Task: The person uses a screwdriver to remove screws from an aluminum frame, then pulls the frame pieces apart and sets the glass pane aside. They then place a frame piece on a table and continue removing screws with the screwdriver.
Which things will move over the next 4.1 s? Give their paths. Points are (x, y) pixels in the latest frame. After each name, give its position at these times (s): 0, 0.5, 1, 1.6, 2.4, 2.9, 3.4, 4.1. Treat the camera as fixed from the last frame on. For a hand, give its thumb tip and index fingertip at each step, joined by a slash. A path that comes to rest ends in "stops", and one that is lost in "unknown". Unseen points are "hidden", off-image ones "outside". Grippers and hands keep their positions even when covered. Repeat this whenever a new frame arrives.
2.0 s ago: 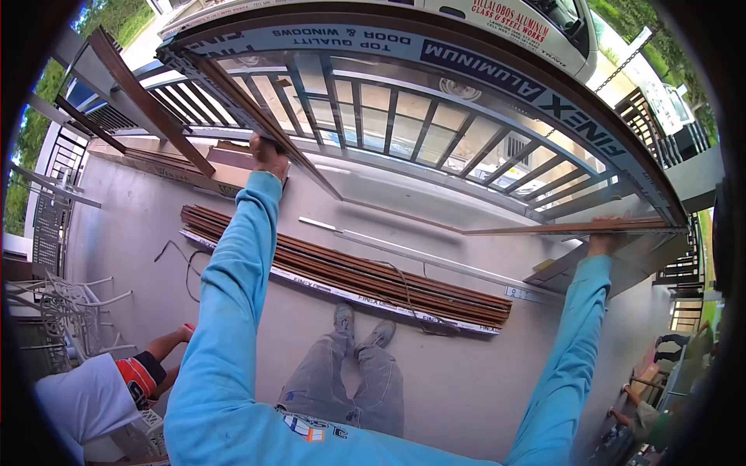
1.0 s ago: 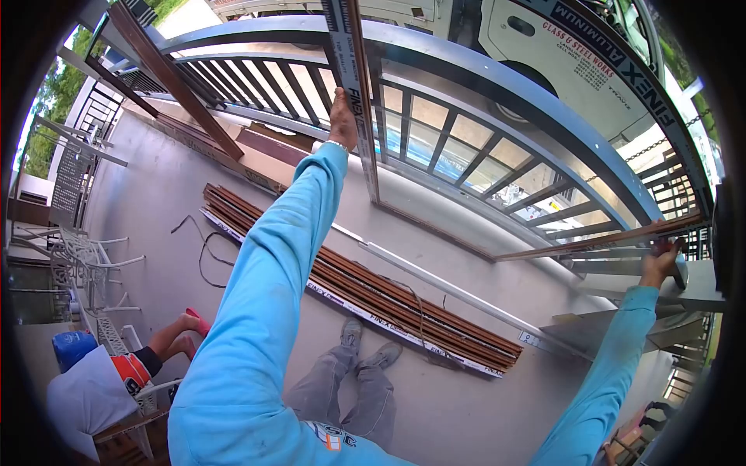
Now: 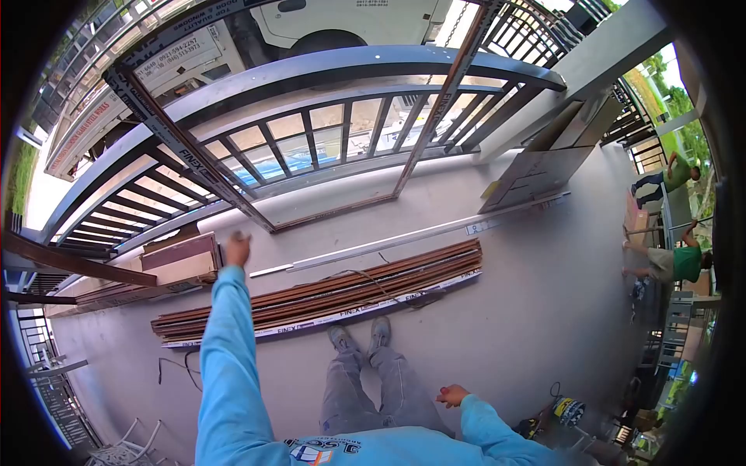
large brown aluminum window frame with glass: (324, 122) (324, 122) (333, 134) (331, 130) (312, 152) stops
red-handled screwdriver: (444, 390) (483, 270) (504, 13) hidden hidden hidden hidden hidden
left hand: (249, 235)/(239, 231) (318, 410)/(317, 411) (379, 440)/(380, 441) (406, 458)/(406, 456) (438, 464)/(439, 463) (433, 459)/(429, 455) (528, 414)/(528, 412) outside
right hand: (434, 395)/(442, 398) (472, 270)/(473, 273) (485, 6)/(492, 7) outside/(476, 8) (456, 63)/(454, 55) (411, 205)/(401, 176) (461, 355)/(455, 354) outside

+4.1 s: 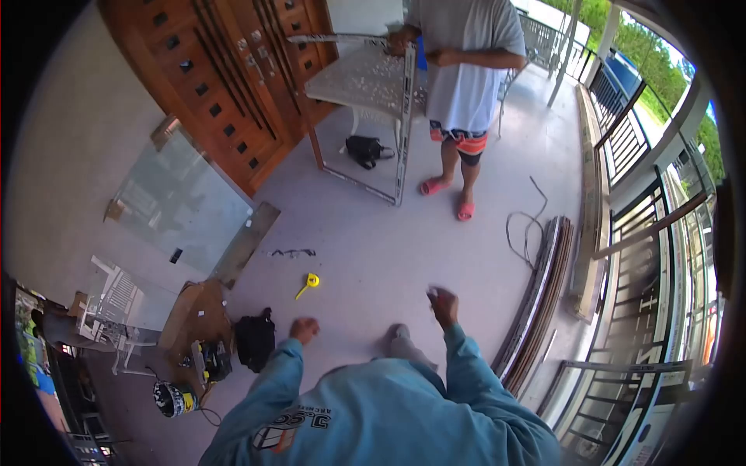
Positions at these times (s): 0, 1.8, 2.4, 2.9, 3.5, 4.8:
red-handled screwdriver: hidden (362, 182) (339, 205) (317, 227) (341, 215) (377, 156)
left hand: (316, 322)/(317, 328) (275, 251)/(274, 249) (279, 176)/(276, 179) (305, 135)/(302, 140) (300, 146)/(298, 148) (267, 223)/(269, 223)
right hand: (430, 293)/(432, 290) (361, 187)/(358, 186) (446, 219)/(467, 226) (317, 217)/(320, 235) (339, 209)/(339, 221) (370, 160)/(375, 159)

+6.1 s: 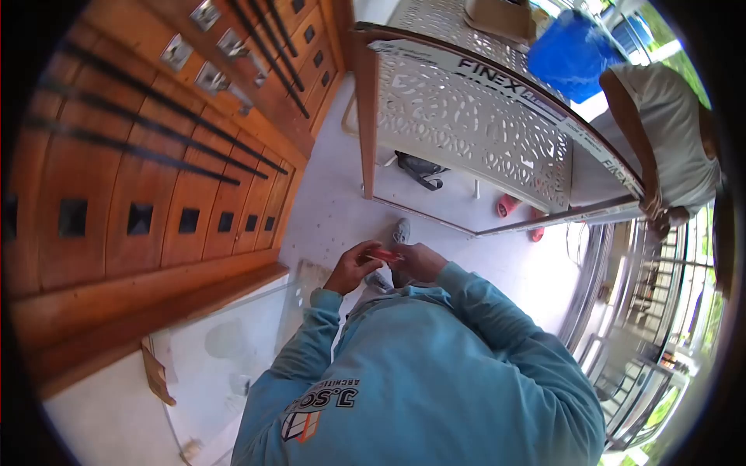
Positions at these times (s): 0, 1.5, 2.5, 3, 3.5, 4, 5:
smaller brown aluminum frame with white FINEX tape: (472, 151) (472, 151) (497, 169) (490, 166) (488, 165) (477, 167) (485, 159)
red-handled screwdriver: (386, 255) (277, 66) (299, 32) (303, 40) (303, 43) (305, 41) (304, 49)
left hand: (379, 261)/(378, 246) (253, 71)/(258, 65) (280, 36)/(287, 27) (286, 41)/(293, 37) (285, 38)/(292, 34) (284, 35)/(285, 32) (279, 33)/(280, 38)
right hand: (393, 267)/(391, 256) (357, 48)/(361, 7) (359, 46)/(362, 20) (365, 46)/(369, 20) (362, 42)/(370, 23) stops

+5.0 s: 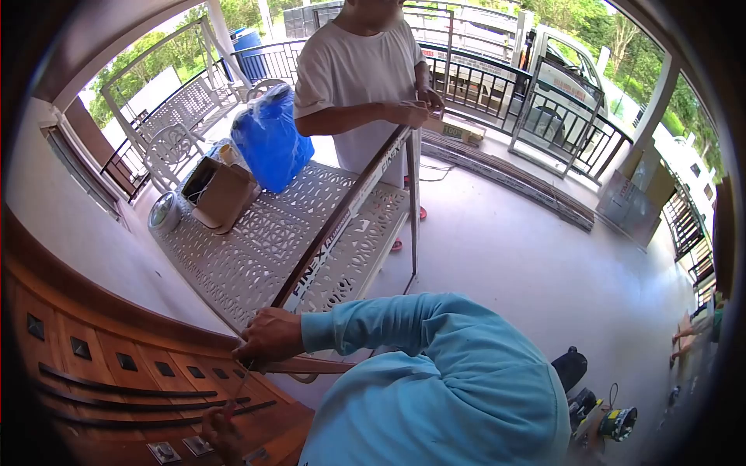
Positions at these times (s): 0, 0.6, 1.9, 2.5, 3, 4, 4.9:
smaller brown aluminum frame with white FINEX tape: (356, 268) (360, 263) (329, 275) (325, 271) (341, 266) (375, 252) (374, 251)
left hand: (214, 413)/(217, 413) (218, 414)/(216, 411) (221, 413)/(219, 412) (217, 412)/(209, 404) (223, 419)/(221, 417) (217, 393)/(216, 390) (212, 397)/(211, 391)
right hand: (258, 366)/(242, 355) (256, 362)/(243, 355) (255, 365)/(240, 353) (255, 365)/(242, 352) (258, 363)/(246, 352) (259, 360)/(255, 354) (263, 362)/(259, 355)

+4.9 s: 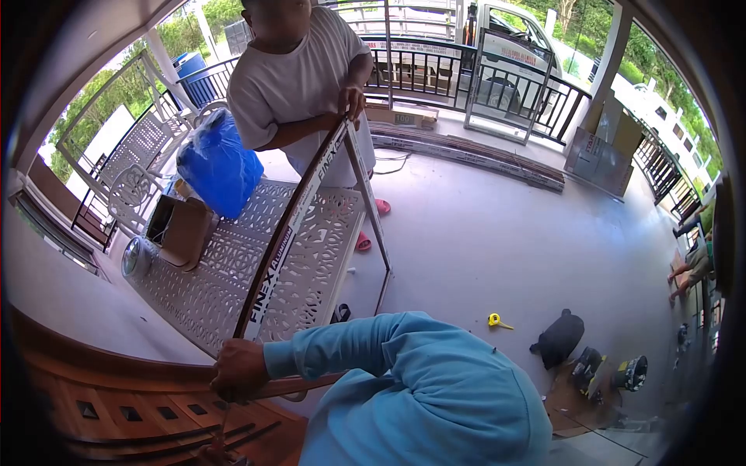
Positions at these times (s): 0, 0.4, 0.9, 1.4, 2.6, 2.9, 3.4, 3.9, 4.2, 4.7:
left hand: (207, 434)/(205, 427) (205, 434)/(203, 426) (215, 442)/(209, 433) (222, 442)/(213, 440) (214, 427)/(211, 424) (210, 431)/(211, 427) (209, 437)/(212, 432) (210, 433)/(209, 429) (214, 430)/(211, 426) (218, 430)/(212, 427)

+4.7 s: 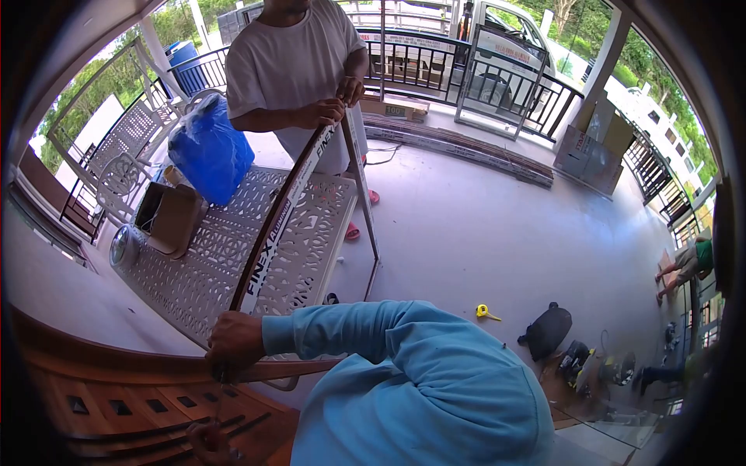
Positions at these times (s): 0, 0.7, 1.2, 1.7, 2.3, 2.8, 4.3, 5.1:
smaller brown aluminum frame with white FINEX tape: (315, 250) (257, 300) (233, 308) (212, 313) (210, 316) (210, 314) (215, 305) (262, 238)
red-handled screwdriver: (217, 417) (215, 419) (217, 422) (213, 419) (216, 424) (209, 420) (207, 434) (181, 370)
left hand: (210, 421)/(203, 418) (213, 429)/(203, 429) (219, 432)/(206, 428) (216, 431)/(202, 424) (216, 431)/(211, 428) (206, 425)/(202, 423) (202, 444)/(203, 440) (199, 356)/(199, 338)
right hand: (232, 376)/(224, 370) (235, 375)/(207, 354) (236, 367)/(214, 359) (230, 359)/(208, 354) (229, 366)/(209, 361) (230, 365)/(208, 357) (228, 351)/(213, 354) (205, 339)/(195, 337)

